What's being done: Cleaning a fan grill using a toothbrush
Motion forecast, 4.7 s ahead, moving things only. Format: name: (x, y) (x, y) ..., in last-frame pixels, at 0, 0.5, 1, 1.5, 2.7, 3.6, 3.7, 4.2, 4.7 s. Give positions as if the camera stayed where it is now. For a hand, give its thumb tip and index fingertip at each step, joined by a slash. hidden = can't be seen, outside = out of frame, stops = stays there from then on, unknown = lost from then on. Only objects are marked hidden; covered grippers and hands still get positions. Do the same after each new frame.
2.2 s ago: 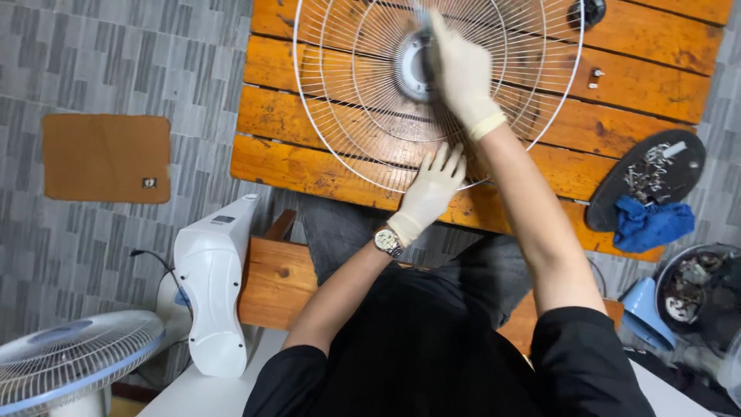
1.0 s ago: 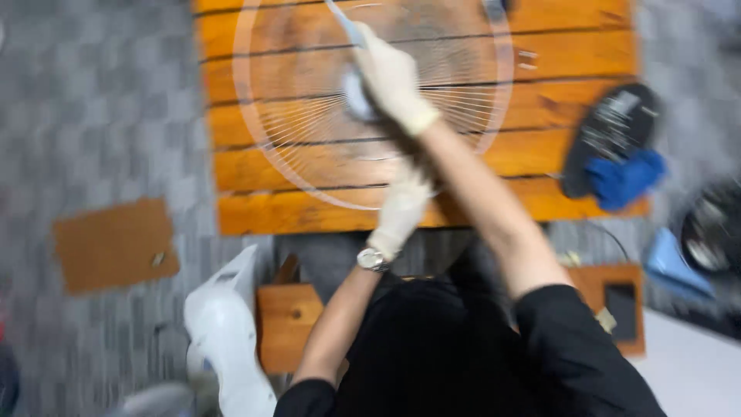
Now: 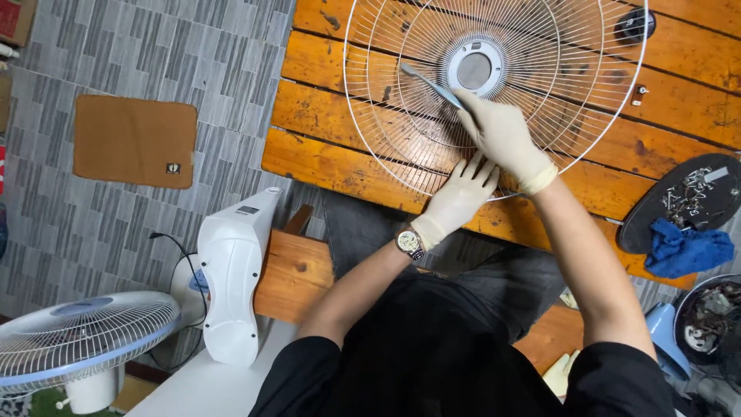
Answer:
light blue toothbrush: (440, 90) (429, 117) (412, 112) (565, 60) (715, 119) (544, 63) (528, 54) (518, 55) (698, 129)
left hand: (489, 194)/(497, 173) (481, 192)/(487, 186) (472, 190)/(482, 183) (481, 192)/(500, 170) (491, 197)/(501, 168) (496, 197)/(501, 165) (495, 196)/(500, 166) (486, 192)/(500, 169) (478, 190)/(506, 178)
right hand: (457, 113)/(451, 95) (443, 141)/(441, 122) (434, 135)/(427, 120) (577, 102)/(559, 95) (717, 133)/(692, 125) (534, 100)/(542, 68) (526, 91)/(538, 58) (518, 90)/(522, 58) (678, 180)/(699, 147)

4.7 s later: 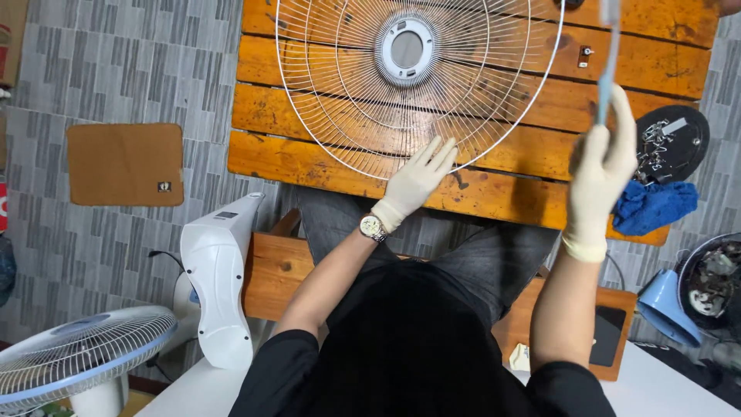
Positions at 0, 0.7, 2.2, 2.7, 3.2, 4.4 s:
white wire fan grill: (406, 50) (287, 23) (361, 14) (358, 12) (360, 23) (345, 3)
light blue toothbrush: (607, 72) (567, 99) (488, 42) (467, 37) (490, 42) (471, 67)
left hand: (431, 165)/(455, 150) (222, 125)/(219, 97) (234, 87)/(253, 25) (230, 94)/(243, 36) (250, 97)/(273, 44) (213, 87)/(222, 24)
right hand: (598, 125)/(611, 90) (562, 146)/(569, 115) (480, 88)/(496, 51) (469, 94)/(483, 54) (484, 80)/(490, 44) (469, 127)/(483, 94)

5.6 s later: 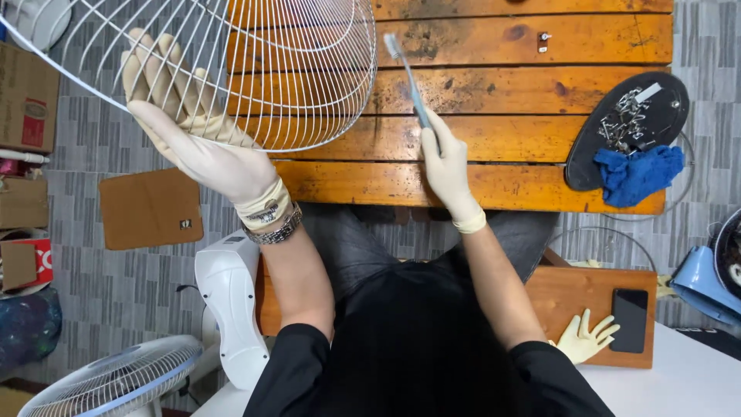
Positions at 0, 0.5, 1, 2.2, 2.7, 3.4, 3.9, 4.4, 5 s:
white wire fan grill: (237, 35) (241, 40) (224, 42) (248, 6) outside (241, 70) (253, 74) (236, 60) (242, 54)
light blue toothbrush: (412, 87) (444, 76) (521, 39) hidden hidden (569, 54) (416, 95) (413, 82) (401, 66)
left hand: (136, 111)/(133, 61) (128, 124)/(117, 71) (116, 144)/(101, 89) (151, 145)/(130, 100) (148, 147)/(118, 116) (154, 203)/(148, 167) (187, 179)/(176, 161) (189, 173)/(154, 166) (177, 182)/(153, 164)
right hand: (427, 131)/(421, 107) (453, 117)/(439, 106) (518, 78)/(523, 63) outside (700, 43)/(700, 51) (582, 76)/(568, 79) (430, 127)/(429, 101) (423, 112)/(420, 84) (417, 114)/(414, 81)

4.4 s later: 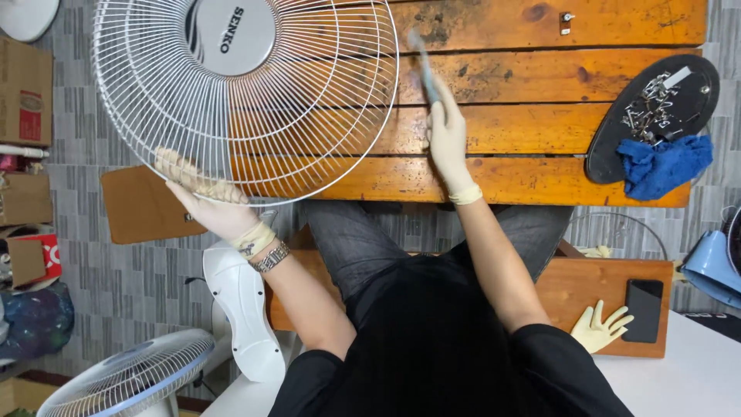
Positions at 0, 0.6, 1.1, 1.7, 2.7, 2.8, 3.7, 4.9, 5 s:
white wire fan grill: (237, 52) (244, 44) (235, 38) (220, 34) (222, 49) (227, 49) (247, 51) (342, 6) (329, 12)
light blue toothbrush: (427, 72) (418, 57) (437, 78) (434, 78) (420, 64) (401, 65) (428, 32) outside (395, 4)
left hand: (192, 175)/(156, 168) (180, 184)/(154, 167) (149, 173)/(139, 141) (141, 186)/(125, 141) (138, 186)/(132, 145) (145, 184)/(139, 146) (162, 192)/(166, 161) (208, 183)/(222, 152) (205, 181)/(223, 148)
right hand: (437, 104)/(435, 74) (434, 109)/(432, 73) (449, 136)/(446, 102) (446, 119)/(439, 100) (440, 124)/(433, 97) (425, 123)/(416, 94) (444, 95)/(435, 71) (440, 69)/(445, 28) (425, 90)/(432, 46)

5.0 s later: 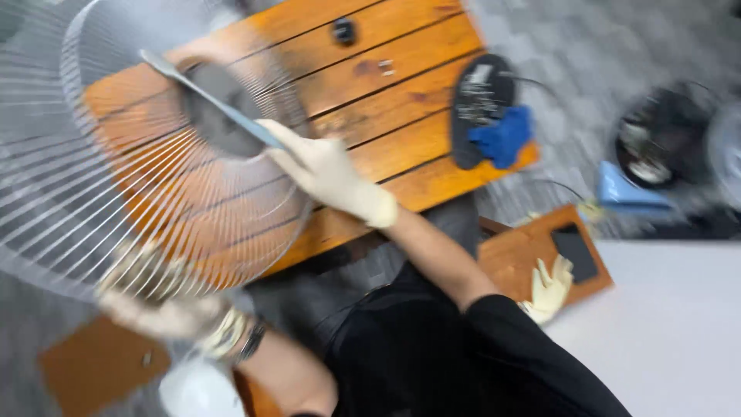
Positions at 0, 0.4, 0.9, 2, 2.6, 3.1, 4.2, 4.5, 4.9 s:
white wire fan grill: (174, 127) (185, 150) (181, 161) (169, 164) (190, 133) (204, 156) (145, 162) (130, 166) (130, 163)
light blue toothbrush: (220, 105) (217, 128) (199, 135) (288, 89) (337, 58) (352, 33) (270, 106) (263, 110) (261, 112)
left hand: (104, 303)/(116, 268) (121, 297)/(136, 271) (138, 286)/(123, 265) (108, 298)/(110, 275) (121, 301)/(114, 276) (65, 260)/(53, 268) (141, 258)/(98, 299) stops
right hand: (277, 154)/(266, 122) (274, 156)/(255, 131) (257, 174)/(233, 150) (311, 126)/(303, 134) (326, 74)/(326, 98) (342, 62)/(334, 80) (288, 146)/(271, 137) (281, 155)/(267, 152) (268, 159)/(261, 158)

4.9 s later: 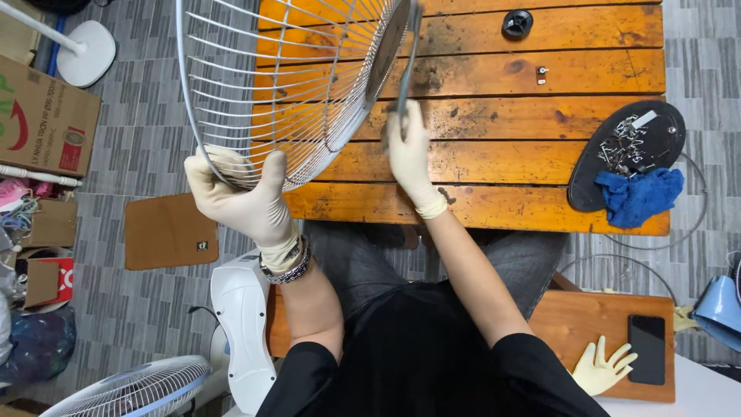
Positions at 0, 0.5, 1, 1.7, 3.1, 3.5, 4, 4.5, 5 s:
white wire fan grill: (307, 67) (300, 64) (288, 62) (290, 64) (336, 76) (344, 65) (346, 70) (328, 73) (351, 72)
light blue toothbrush: (409, 70) (394, 92) (392, 100) (416, 53) (463, 24) (340, 102) (465, 16) (393, 63) (462, 45)
left hand: (279, 149)/(235, 172) (280, 151)/(235, 171) (272, 154)/(227, 174) (271, 164)/(231, 178) (295, 177)/(250, 191) (308, 155)/(262, 167) (300, 168)/(253, 182) (296, 162)/(249, 182) (310, 160)/(267, 171)
right hand: (394, 116)/(389, 112) (385, 128)/(380, 127) (381, 134)/(377, 135) (402, 99)/(394, 100) (458, 59)/(442, 60) (382, 127)/(375, 93) (462, 43)/(449, 53) (416, 104)/(415, 74) (456, 80)/(445, 82)

